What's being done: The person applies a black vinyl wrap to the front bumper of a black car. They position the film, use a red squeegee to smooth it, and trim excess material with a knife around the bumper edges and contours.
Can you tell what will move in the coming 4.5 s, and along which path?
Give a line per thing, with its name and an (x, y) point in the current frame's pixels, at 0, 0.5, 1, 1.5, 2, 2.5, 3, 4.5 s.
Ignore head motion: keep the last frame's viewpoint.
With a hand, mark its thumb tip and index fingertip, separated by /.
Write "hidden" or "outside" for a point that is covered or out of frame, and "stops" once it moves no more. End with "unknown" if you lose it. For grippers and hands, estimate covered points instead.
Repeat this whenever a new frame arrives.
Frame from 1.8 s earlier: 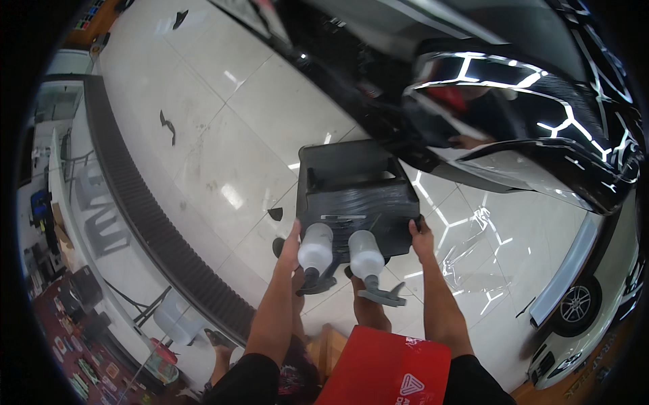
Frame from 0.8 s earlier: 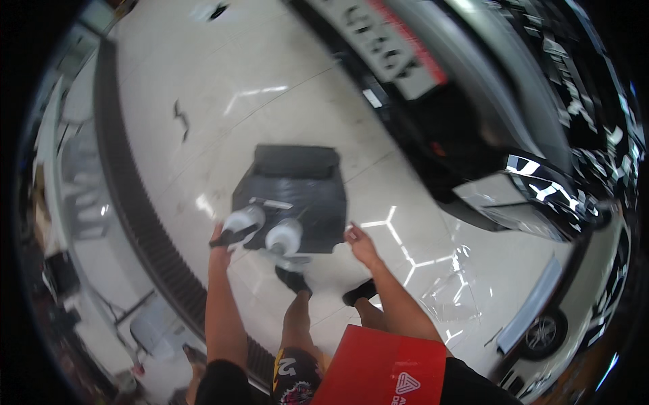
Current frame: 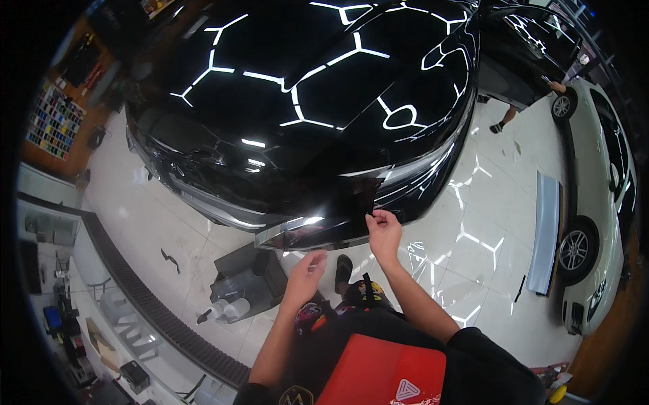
black vinyl wrap film: (264, 182) (255, 188) (295, 191) (270, 184) (266, 180) (268, 185) (270, 177) (280, 174)
left hand: (323, 264)/(323, 256) (330, 215)/(352, 212) (368, 217)/(378, 223) (338, 277)/(350, 260) (339, 280)/(346, 262) (349, 293)/(358, 274) (333, 272)/(347, 252) (307, 211)/(309, 228)
right hand: (369, 215)/(374, 213) (356, 216)/(355, 218) (383, 180)/(382, 182) (364, 238)/(364, 244) (363, 262)/(377, 266) (367, 278)/(387, 283) (370, 263)/(385, 268) (392, 182)/(403, 183)

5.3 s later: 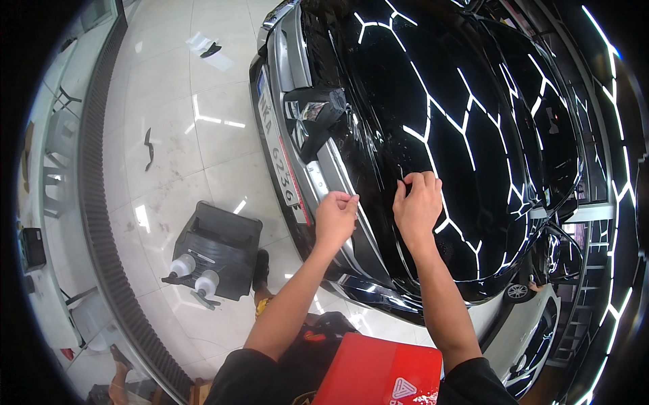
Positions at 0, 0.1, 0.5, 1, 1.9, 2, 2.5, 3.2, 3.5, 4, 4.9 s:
red squeegee: (381, 372) (381, 372) (381, 372) (381, 372) (381, 372) (381, 372) (381, 372) (381, 372) (381, 372) (381, 372) (370, 187)
black vinyl wrap film: (375, 192) (374, 190) (373, 183) (373, 181) (360, 166) (358, 166) (369, 176) (373, 174) (376, 174) (375, 170) (356, 147)
left hand: (357, 197)/(349, 199) (357, 196)/(348, 199) (353, 187)/(345, 187) (350, 179)/(338, 182) (329, 130)/(325, 135) (329, 126)/(326, 131) (343, 128)/(336, 133) (342, 134)/(333, 147) (341, 135)/(334, 149) (343, 130)/(331, 147) (337, 131)/(329, 146)
right hand: (402, 184)/(409, 179) (399, 183)/(407, 180) (395, 173)/(405, 179) (399, 176)/(407, 185) (392, 173)/(402, 179) (391, 171)/(400, 178) (396, 171)/(405, 179) (398, 172)/(408, 182) (402, 171)/(410, 181) (400, 173)/(408, 182) (375, 158)/(356, 152)

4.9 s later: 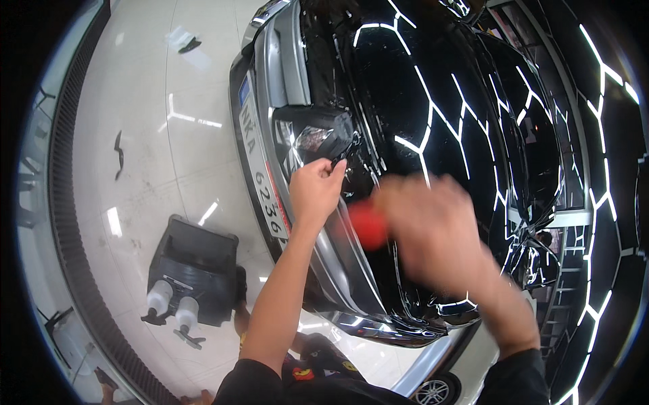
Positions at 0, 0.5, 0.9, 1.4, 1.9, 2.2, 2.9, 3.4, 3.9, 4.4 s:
spray bottle with gray trigger: (187, 315) (187, 315) (187, 315) (187, 315) (187, 315) (187, 315) (187, 315) (187, 315) (187, 318) (202, 319)
red squeegee: (371, 221) (390, 149) (375, 160) (408, 240) (357, 377) (376, 401) outside stops
black vinyl wrap film: (365, 182) (389, 213) (389, 224) (373, 218) (375, 213) (376, 221) (374, 232) stops
left hand: (347, 164)/(335, 180) (354, 164)/(345, 180) (356, 166)/(350, 175) (350, 161)/(343, 169) (349, 165)/(340, 178) (354, 170)/(338, 189) (229, 356)/(231, 353) (146, 312)/(144, 297) (165, 315)/(161, 295) (257, 211)/(261, 198)
right hand: (413, 231)/(391, 223) (401, 157)/(385, 151) (389, 166)/(382, 163) (411, 239)/(402, 234) (390, 393)/(375, 387) outside (293, 332)/(289, 319) (232, 365)/(230, 353) (180, 319)/(194, 331) (196, 314)/(204, 314)

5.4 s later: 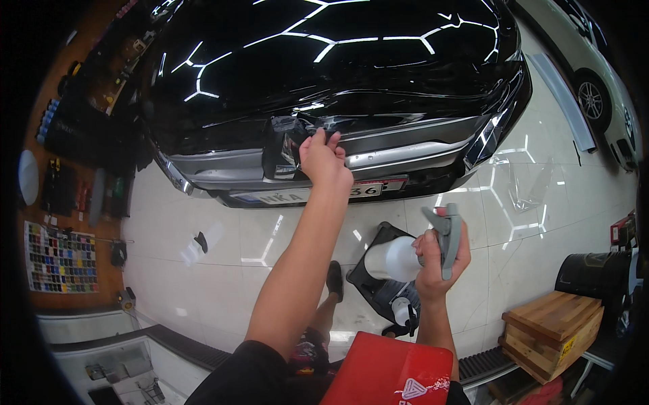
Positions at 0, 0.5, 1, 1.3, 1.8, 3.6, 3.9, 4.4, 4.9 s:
spray bottle with gray trigger: (404, 257) (349, 228) (333, 214) (333, 209) (377, 227) (426, 271) stops
black vinyl wrap film: (375, 109) (365, 108) (362, 113) (361, 109) (361, 115) (370, 107) stops
left hand: (319, 127)/(319, 132) (318, 106)/(330, 124) (318, 119)/(327, 131) (317, 122)/(322, 133) (310, 120)/(311, 131) (349, 147)/(335, 112) (355, 145)/(338, 108) (318, 122)/(287, 120) (329, 120)/(325, 127)
right hand: (428, 238)/(437, 210) (378, 187)/(364, 161) (367, 162)/(354, 141) (362, 155)/(348, 143) (387, 212)/(396, 198) (401, 317)/(412, 301) (402, 319)/(415, 303) (402, 316)/(410, 302) (404, 286)/(407, 270)

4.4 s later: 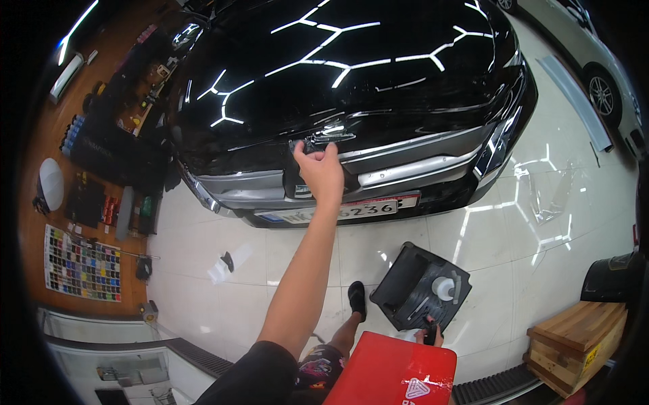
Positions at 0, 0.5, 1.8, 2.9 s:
spray bottle with black trigger: (428, 332) (406, 317) (343, 223) (427, 318)
black vinyl wrap film: (375, 127) (379, 128) (365, 136) (381, 123)
left hand: (333, 145)/(307, 144) (344, 143)/(342, 149) (337, 149)/(340, 162) (334, 144)/(344, 155)
right hand: (420, 332)/(428, 319) (418, 298)/(421, 283) (373, 148)/(356, 164) (420, 319)/(431, 305)

